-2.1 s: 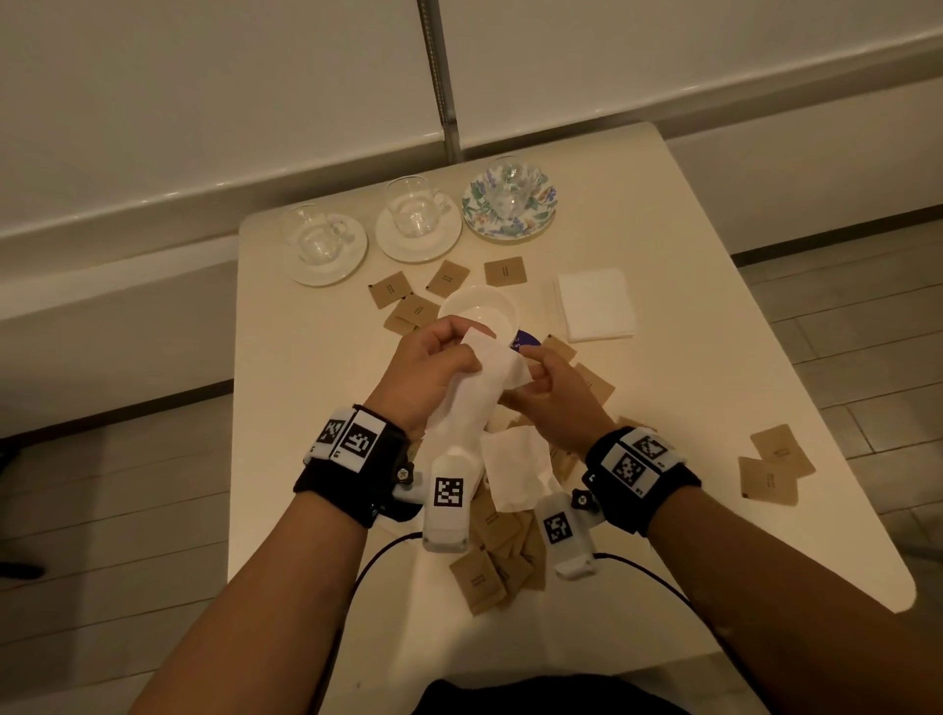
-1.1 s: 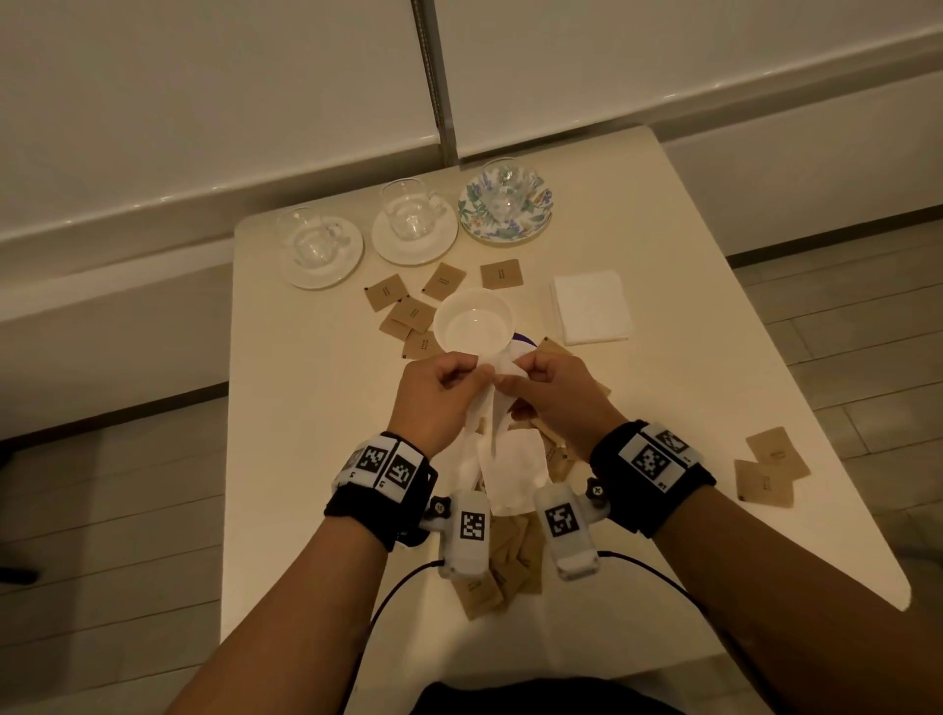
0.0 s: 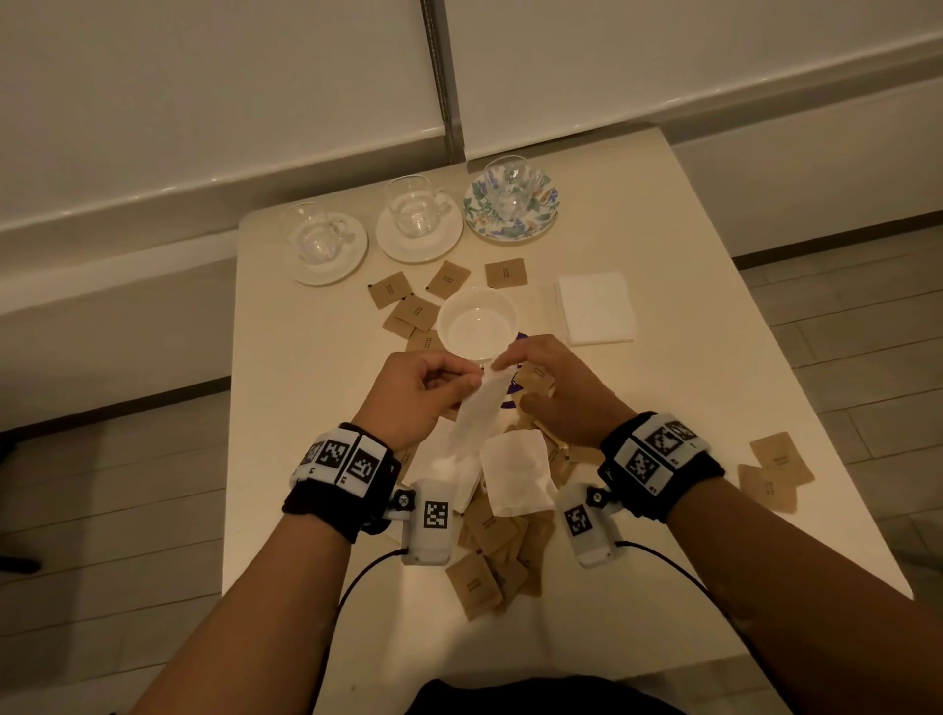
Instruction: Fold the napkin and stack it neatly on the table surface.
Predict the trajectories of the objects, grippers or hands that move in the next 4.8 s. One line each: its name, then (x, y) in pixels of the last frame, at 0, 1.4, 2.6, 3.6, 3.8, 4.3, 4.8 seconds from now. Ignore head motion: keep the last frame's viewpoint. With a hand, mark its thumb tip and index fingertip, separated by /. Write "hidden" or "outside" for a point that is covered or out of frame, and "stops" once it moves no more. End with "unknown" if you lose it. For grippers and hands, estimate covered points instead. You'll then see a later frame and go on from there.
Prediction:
white paper napkin: (480, 405) (467, 407) (508, 328) (497, 353) (496, 360) (493, 384) (502, 365)
left hand: (473, 381)/(477, 375) (415, 337)/(420, 328) (468, 333)/(467, 338) (472, 320)/(464, 299) (487, 333)/(478, 310) (478, 346)/(466, 352) (487, 354)/(483, 345)
right hand: (525, 399)/(499, 369) (508, 385)/(504, 397) (544, 327)/(559, 339) (536, 327)/(542, 308) (507, 331)/(504, 316) (513, 343)/(505, 346) (515, 324)/(526, 333)

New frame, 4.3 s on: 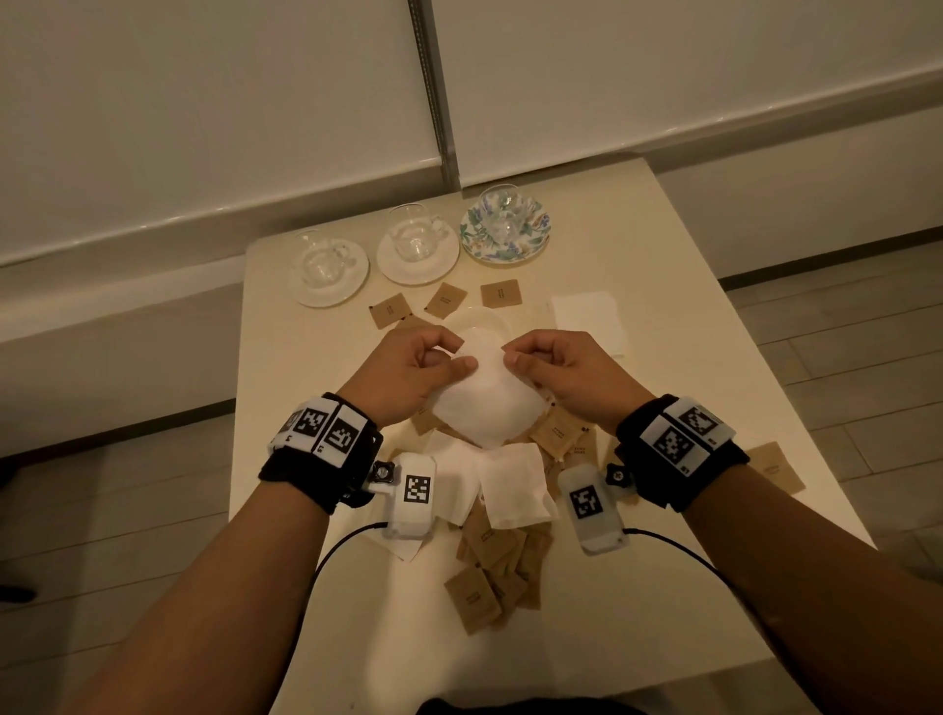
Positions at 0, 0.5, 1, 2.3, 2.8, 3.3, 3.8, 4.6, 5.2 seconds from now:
white paper napkin: (488, 395) (495, 376) (511, 375) (610, 324) (597, 307) (600, 310) (586, 311) stops
white paper napkin: (516, 485) (516, 485) (516, 485) (516, 485) (516, 485) (516, 485) (516, 485) (518, 490) (521, 392)
left hand: (473, 360)/(462, 366) (481, 367)/(477, 358) (507, 333)/(506, 320) (575, 323)/(571, 308) (559, 317)/(555, 308) (568, 333)/(580, 305) (566, 347)/(575, 332) (495, 460)/(493, 455) (483, 378)/(479, 378)
right hand: (505, 356)/(498, 359) (507, 338)/(517, 346) (496, 343)/(498, 349) (622, 336)/(622, 328) (600, 305)/(607, 297) (598, 314)/(599, 285) (607, 328)/(612, 298) (522, 466)/(529, 461) (530, 376)/(539, 367)

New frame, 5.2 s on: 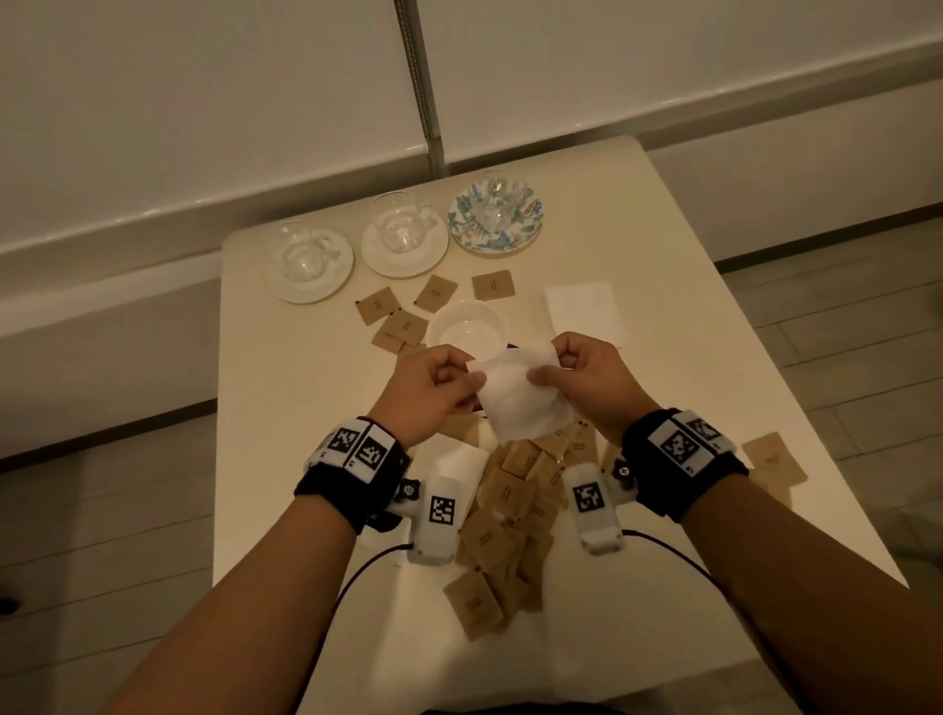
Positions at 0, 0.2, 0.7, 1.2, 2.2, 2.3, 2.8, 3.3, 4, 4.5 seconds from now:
white paper napkin: (520, 392) (521, 373) (520, 367) (508, 381) (520, 357) (520, 354) (529, 358) (509, 366) (528, 372) (523, 367)
left hand: (479, 377)/(474, 378) (476, 367)/(472, 351) (493, 356)/(486, 353) (475, 356)/(491, 343) (463, 346)/(468, 336) (464, 333)/(458, 344) (492, 355)/(484, 365) (486, 374)/(470, 361) (499, 361)/(496, 328) (482, 343)/(472, 308)
right hand: (529, 374)/(538, 364) (530, 376)/(540, 346) (535, 398)/(537, 353) (525, 349)/(530, 355) (535, 320)/(533, 326) (535, 318)/(534, 324) (539, 328)/(541, 328) (560, 323)/(546, 371) (549, 359)/(547, 352) (564, 336)/(557, 359)

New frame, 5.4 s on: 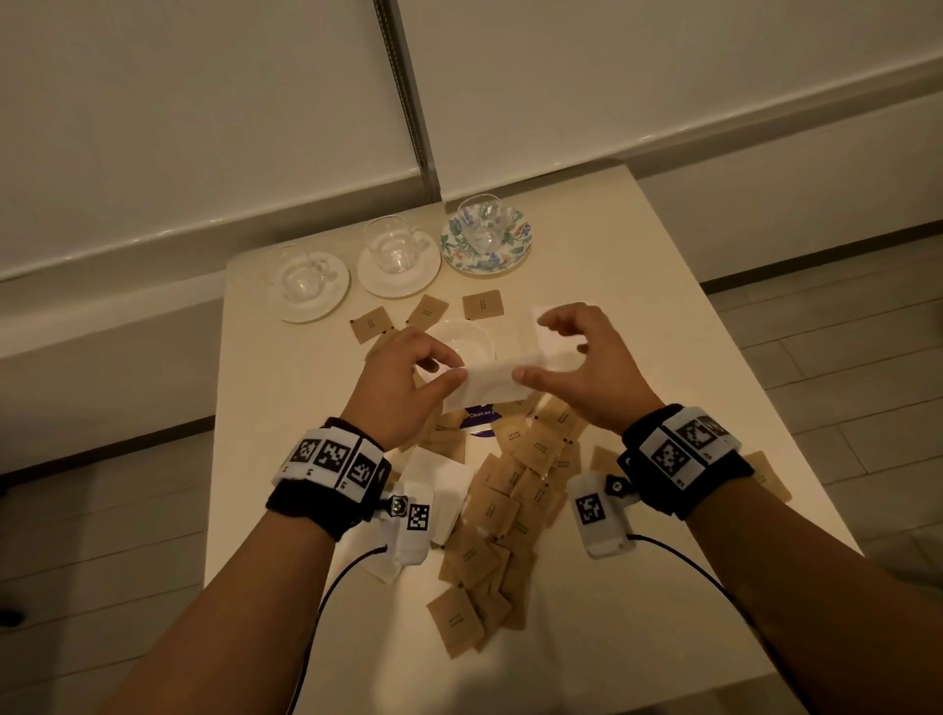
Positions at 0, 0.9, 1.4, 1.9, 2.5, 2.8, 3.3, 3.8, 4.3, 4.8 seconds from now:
white paper napkin: (492, 382) (525, 363) (576, 330) (571, 332) (576, 331) (566, 325) stops
white paper napkin: (439, 484) (439, 484) (439, 484) (439, 484) (439, 484) (439, 484) (430, 491) (465, 455) (512, 419) (546, 400)
left hand: (461, 372)/(460, 367) (509, 347)/(504, 343) (543, 324)/(539, 331) (551, 328)/(528, 313) (561, 352)/(557, 319) (554, 383)/(554, 371) (422, 486)/(410, 449) (462, 459)/(453, 419) (500, 400)/(488, 386) (526, 375)/(518, 371)
right hand: (519, 370)/(539, 327) (542, 364)/(547, 355) (589, 315)/(605, 303) (589, 315)/(603, 305) (583, 357)/(581, 315) (556, 352)/(553, 326) (444, 476)/(438, 440) (478, 448)/(484, 445) (548, 410)/(552, 434) (579, 389)/(583, 399)

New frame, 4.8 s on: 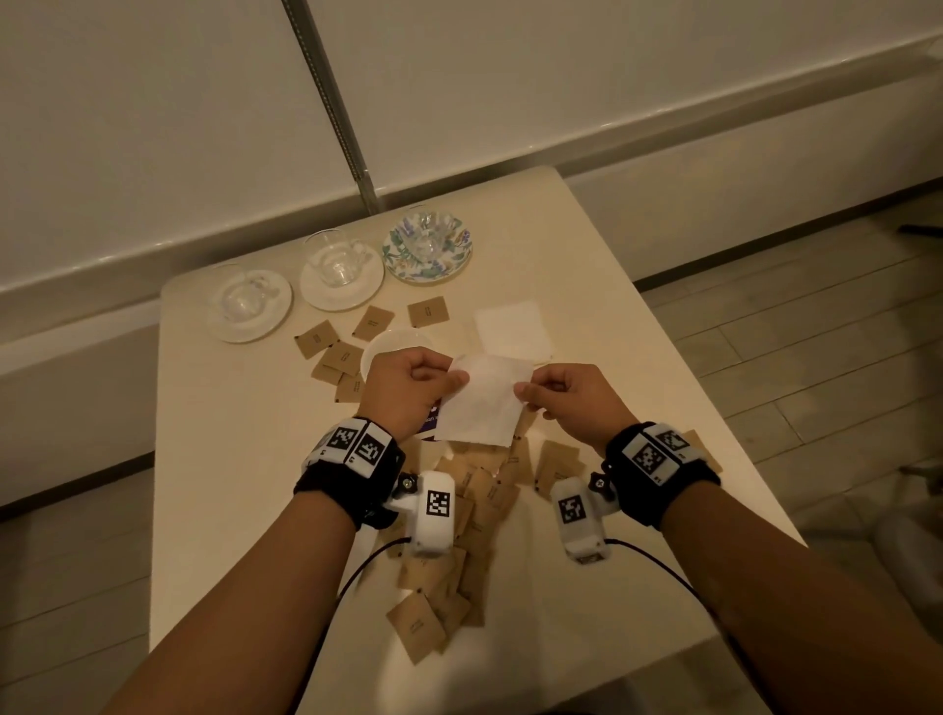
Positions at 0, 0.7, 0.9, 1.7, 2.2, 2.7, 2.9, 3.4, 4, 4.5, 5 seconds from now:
white paper napkin: (483, 398) (481, 392) (470, 398) (490, 364) (514, 340) (516, 331) (513, 331) (524, 325) (507, 321) stops
white paper napkin: (362, 557) (362, 557) (362, 557) (362, 557) (362, 557) (362, 557) (362, 557) (362, 557) (362, 557) (323, 540) (309, 543)
left hand: (464, 376)/(455, 373) (486, 359)/(479, 359) (475, 367)/(469, 365) (484, 345)/(480, 349) (489, 319)/(484, 331) (493, 320)/(487, 323) (492, 317)/(486, 317) (503, 342)/(498, 310) (508, 355)/(502, 332) (309, 525)/(271, 502) (300, 499)/(294, 509)
right hand: (516, 386)/(520, 395) (481, 350)/(481, 347) (488, 325)/(488, 318) (486, 339)/(488, 337) (535, 329)/(537, 334) (530, 314)/(535, 316) (527, 321)/(533, 321) (528, 313)/(537, 297) (516, 328)/(520, 299) (379, 432)/(369, 412) (312, 523)/(316, 463)

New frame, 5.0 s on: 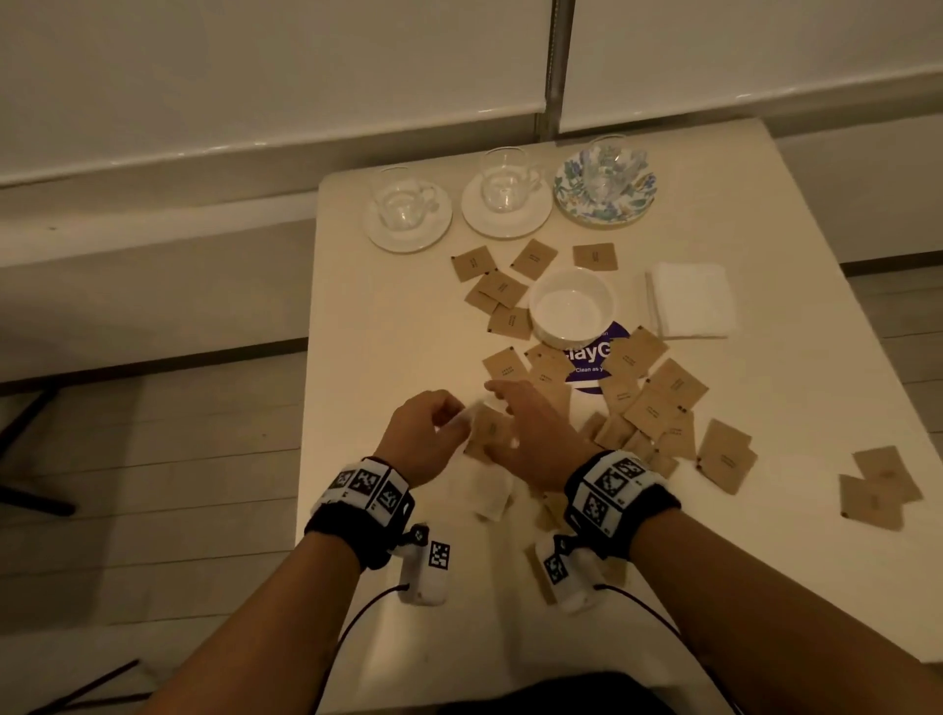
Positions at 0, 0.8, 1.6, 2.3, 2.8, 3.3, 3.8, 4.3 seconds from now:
white paper napkin: (477, 463) (622, 329) (671, 306) (662, 308) (658, 307) (659, 311) (674, 329) (678, 323)
left hand: (467, 418)/(460, 427) (588, 333)/(579, 301) (581, 297)/(604, 282) (594, 273)/(605, 252) (622, 309)/(612, 279) (603, 315)/(595, 302) (648, 282)/(636, 279) (639, 268)/(640, 278)
right hand: (479, 445)/(484, 386) (642, 319)/(646, 307) (674, 300)/(668, 280) (664, 283)/(660, 262) (644, 287)/(644, 292) (643, 284)/(648, 289) (636, 305)/(636, 303) (659, 295)/(656, 308)

